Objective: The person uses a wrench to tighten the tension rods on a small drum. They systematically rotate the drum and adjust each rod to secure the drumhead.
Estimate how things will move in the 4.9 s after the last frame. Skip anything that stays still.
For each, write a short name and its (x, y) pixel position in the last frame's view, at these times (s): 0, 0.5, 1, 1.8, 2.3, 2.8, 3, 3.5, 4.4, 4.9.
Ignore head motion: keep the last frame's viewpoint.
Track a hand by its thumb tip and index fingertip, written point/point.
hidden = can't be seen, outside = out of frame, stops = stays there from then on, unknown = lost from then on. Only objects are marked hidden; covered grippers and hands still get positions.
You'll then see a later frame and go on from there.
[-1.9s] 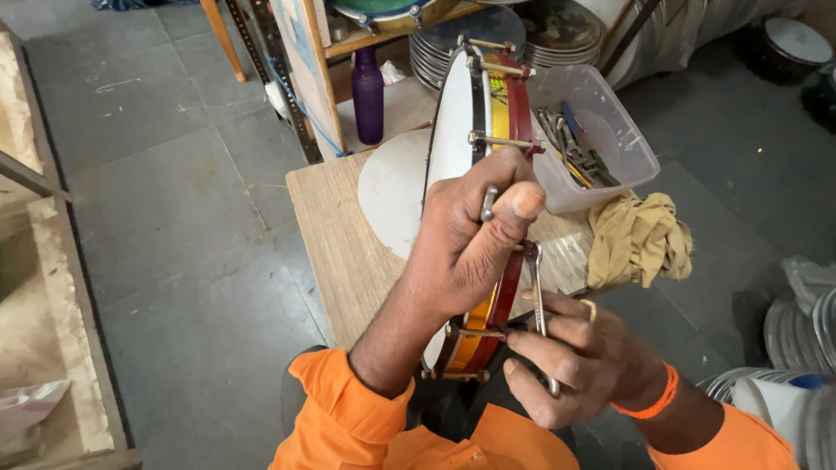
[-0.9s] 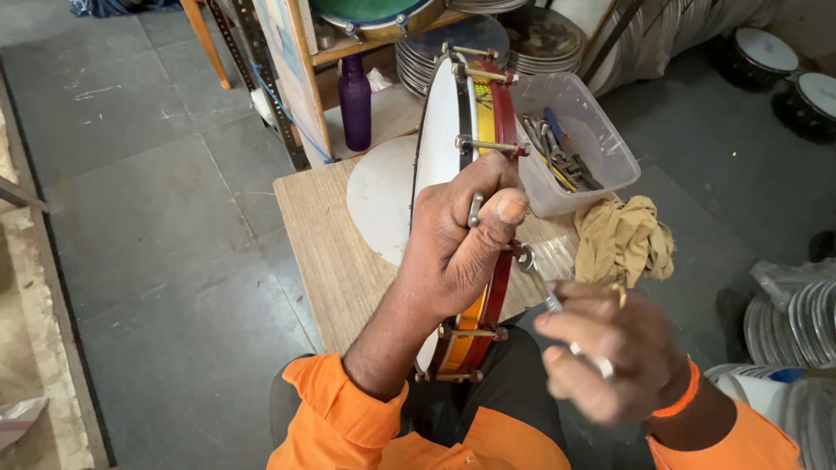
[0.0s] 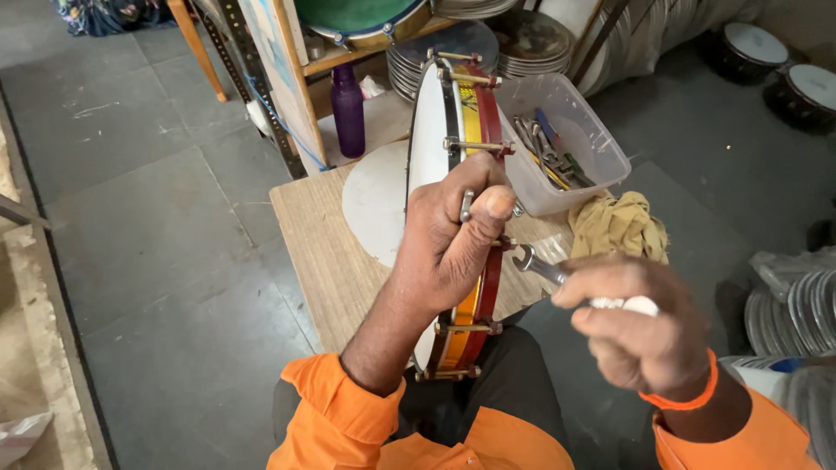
small red and yellow drum: (457, 218) (464, 212) (476, 222) (495, 242) (482, 239) (476, 247) (497, 257) (504, 251) (487, 247) (492, 240)
silver open-ended wrench: (584, 285) (535, 318) (525, 188) (533, 341) (523, 345) (516, 351) (515, 358) (657, 307) (594, 285) (617, 349)
small metal key tool: (466, 205) (476, 217) (464, 216) (486, 355) (428, 236) (462, 224) (470, 216) (488, 198) (491, 203) (492, 206)
left hand: (501, 201)/(501, 206) (517, 210)/(507, 224) (506, 211)/(499, 221) (516, 352)/(506, 339) (410, 223)/(439, 251) (447, 217)/(468, 240) (483, 208)/(492, 230) (489, 212)/(500, 225) (496, 215)/(501, 238) (493, 218)/(503, 240)
right hand: (588, 316)/(598, 311) (511, 357)/(517, 360) (531, 134)/(518, 158) (513, 302)/(489, 296) (508, 307)/(492, 306) (502, 316)/(494, 325) (503, 323)/(494, 330) (669, 314)/(654, 304) (555, 300)/(561, 290) (600, 368)/(615, 362)

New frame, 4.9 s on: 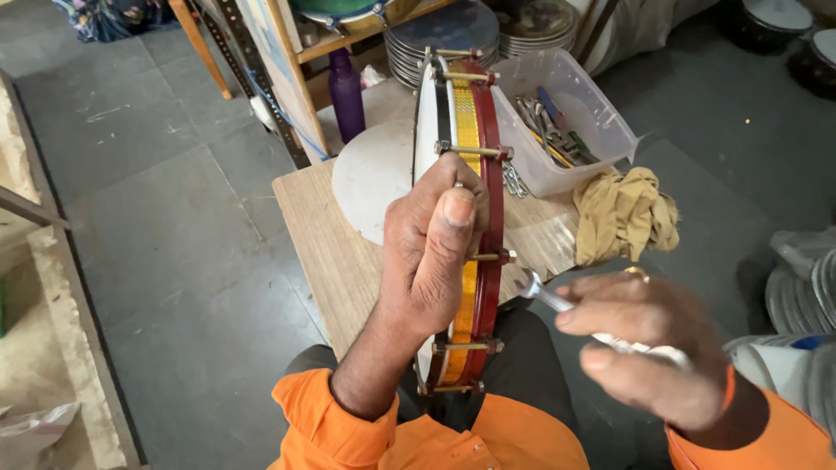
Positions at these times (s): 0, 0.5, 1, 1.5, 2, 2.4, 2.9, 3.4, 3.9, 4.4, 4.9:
small red and yellow drum: (461, 222) (448, 223) (451, 220) (451, 226) (447, 223) (434, 218) (447, 214) (448, 216) (441, 215) (433, 214) (447, 219)
silver open-ended wrench: (601, 326) (541, 198) (589, 312) (533, 198) (572, 325) (555, 219) (622, 167) (571, 318) (581, 281) (610, 277) (581, 235)
small metal key tool: (458, 187) (452, 186) (466, 190) (459, 190) (459, 196) (470, 187) (468, 186) (472, 184) (473, 185) (461, 191) (476, 199)
left hand: (454, 198)/(477, 221) (445, 202)/(470, 224) (463, 205)/(485, 223) (453, 210)/(478, 231) (455, 214)/(479, 234) (463, 199)/(487, 225) (468, 194)/(484, 233) (468, 195)/(488, 232) (467, 198)/(486, 232) (457, 202)/(479, 230) (471, 208)/(485, 239)
right hand: (584, 347)/(598, 341) (540, 209)/(538, 195) (572, 349)/(582, 339) (547, 152)/(540, 152) (555, 362)/(564, 358) (522, 240)/(516, 215) (658, 164)/(666, 160) (550, 359)/(559, 352) (544, 293)/(546, 284) (626, 257)/(646, 245) (557, 231)/(559, 221)

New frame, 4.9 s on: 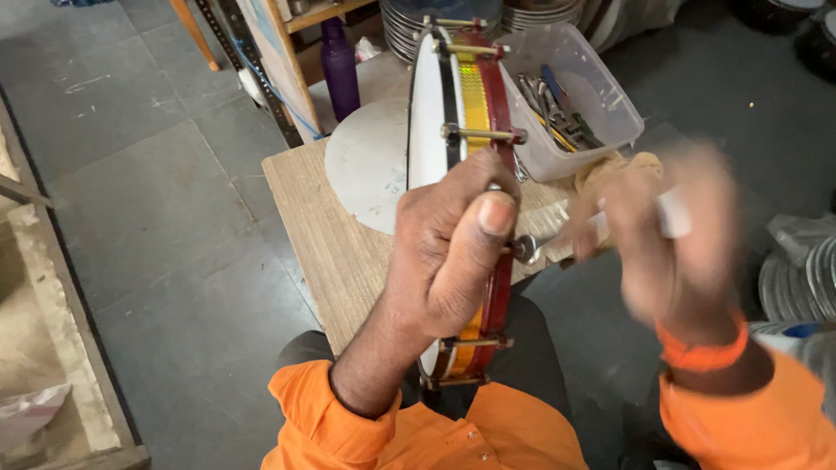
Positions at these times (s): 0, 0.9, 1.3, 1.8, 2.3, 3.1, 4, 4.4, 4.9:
small red and yellow drum: (461, 209) (468, 213) (442, 210) (464, 207) (494, 188) (471, 188) (469, 189) (467, 186) (462, 188)
silver open-ended wrench: (601, 228) (575, 318) (550, 144) (570, 186) (639, 273) (593, 315) (610, 327) (562, 321) (537, 167)
small metal key tool: (494, 188) (495, 194) (396, 186) (301, 179) (460, 260) (447, 264) (443, 266) (442, 269) (431, 264)
left hand: (492, 199)/(498, 230) (497, 204)/(501, 235) (471, 167)/(478, 201) (336, 154)/(373, 179) (481, 259)/(465, 210) (472, 257)/(443, 215) (470, 257)/(440, 214) (468, 259)/(438, 216) (455, 255)/(429, 212)
right hand: (576, 224)/(578, 213) (536, 340)/(538, 338) (578, 107)/(562, 105) (568, 154)/(564, 149) (657, 290)/(666, 253) (562, 340)/(594, 344) (592, 361)/(613, 370) (531, 339)/(543, 360) (557, 109)/(540, 123)

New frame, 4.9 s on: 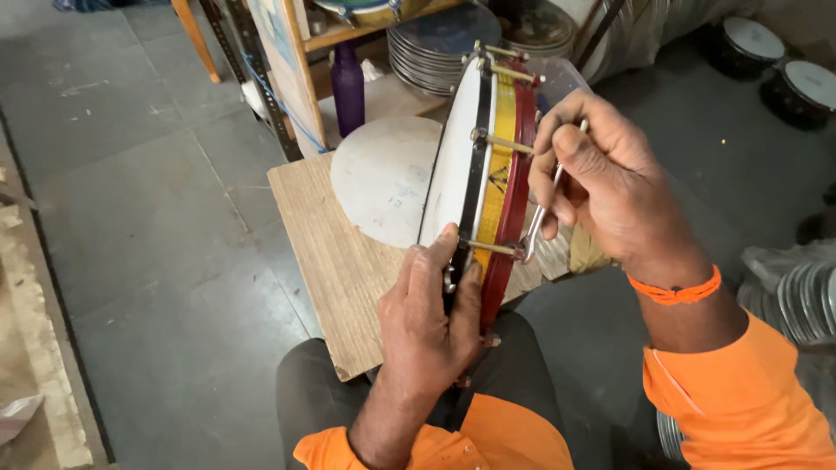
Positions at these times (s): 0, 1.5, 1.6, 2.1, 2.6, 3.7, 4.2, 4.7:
small red and yellow drum: (481, 209) (492, 206) (491, 208) (492, 203) (484, 205) (504, 219) (503, 215) (494, 211)
silver open-ended wrench: (551, 192) (629, 272) (615, 270) (570, 290) (565, 165) (557, 180) (559, 177) (609, 300)
small metal key tool: (449, 279) (461, 261) (460, 262) (463, 265) (363, 220) hidden (500, 129) (506, 126)
left hand: (472, 271)/(450, 230) (481, 252)/(457, 212) (481, 254)/(457, 212) (485, 252)/(464, 208) (334, 220)/(392, 215) (488, 109)/(493, 153) (509, 142)/(515, 150) (514, 140)/(525, 151)
right hand: (572, 140)/(554, 152) (641, 273)/(633, 286) (605, 274)/(612, 287) (544, 298)/(550, 298) (575, 118)/(563, 127) (567, 132)/(553, 140) (580, 115)/(553, 103) (599, 324)/(616, 321)

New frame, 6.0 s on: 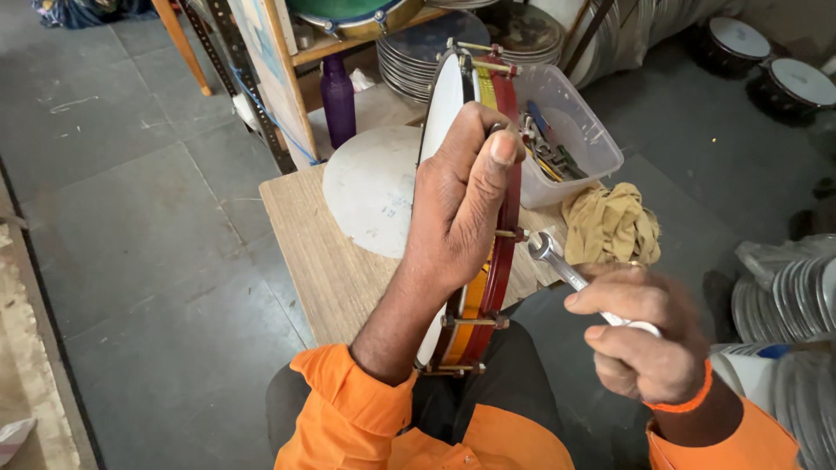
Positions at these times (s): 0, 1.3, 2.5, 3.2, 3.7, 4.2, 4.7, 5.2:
small red and yellow drum: (468, 211) (472, 209) (476, 211) (457, 221) (477, 231) (471, 239) (476, 235) (477, 228)
silver open-ended wrench: (588, 292) (573, 299) (571, 304) (524, 179) (536, 338) (515, 338) (642, 313) (578, 329)
small metal key tool: (499, 128) (506, 131) (513, 135) (487, 136) (482, 413) (392, 301) (448, 307) (447, 306)
left hand: (504, 139)/(512, 153) (513, 140)/(520, 153) (518, 141)/(522, 162) (501, 146)/(504, 162) (512, 397)/(498, 381) (439, 299)/(425, 282) (470, 299)/(440, 246) (472, 300)/(441, 250)
right hand: (583, 323)/(601, 329) (562, 340)/(582, 339) (556, 347)/(577, 345) (553, 102)/(537, 130) (545, 296)/(519, 296) (505, 307)/(484, 292) (661, 330)/(656, 317) (552, 351)/(571, 360)

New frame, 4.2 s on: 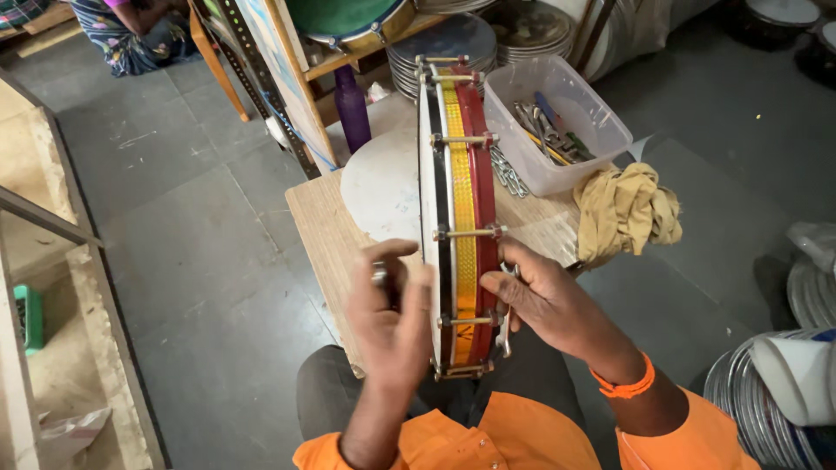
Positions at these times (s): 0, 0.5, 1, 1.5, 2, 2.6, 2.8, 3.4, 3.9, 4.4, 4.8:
small red and yellow drum: (461, 219) (455, 211) (455, 205) stops
silver open-ended wrench: (507, 311) (612, 273) (549, 290) (524, 155) (583, 282) (520, 174) (568, 153) (526, 288) (588, 226) (536, 283) (571, 167)
small metal key tool: (380, 274) (432, 279) (431, 277) (417, 275) (422, 276) stops
left hand: (422, 270)/(412, 257) (454, 272)/(422, 223) (456, 272)/(422, 226) (442, 268)/(408, 219) (451, 272)/(420, 223) stops
right hand: (493, 281)/(478, 269) (628, 287)/(627, 277) (528, 314)/(542, 319) (545, 105)/(540, 92) (582, 313)/(568, 290) (528, 135)/(521, 127) (579, 137)/(587, 123) (520, 295)/(522, 303) (594, 219)/(604, 220) (521, 283)/(526, 285) (580, 146)/(584, 140)

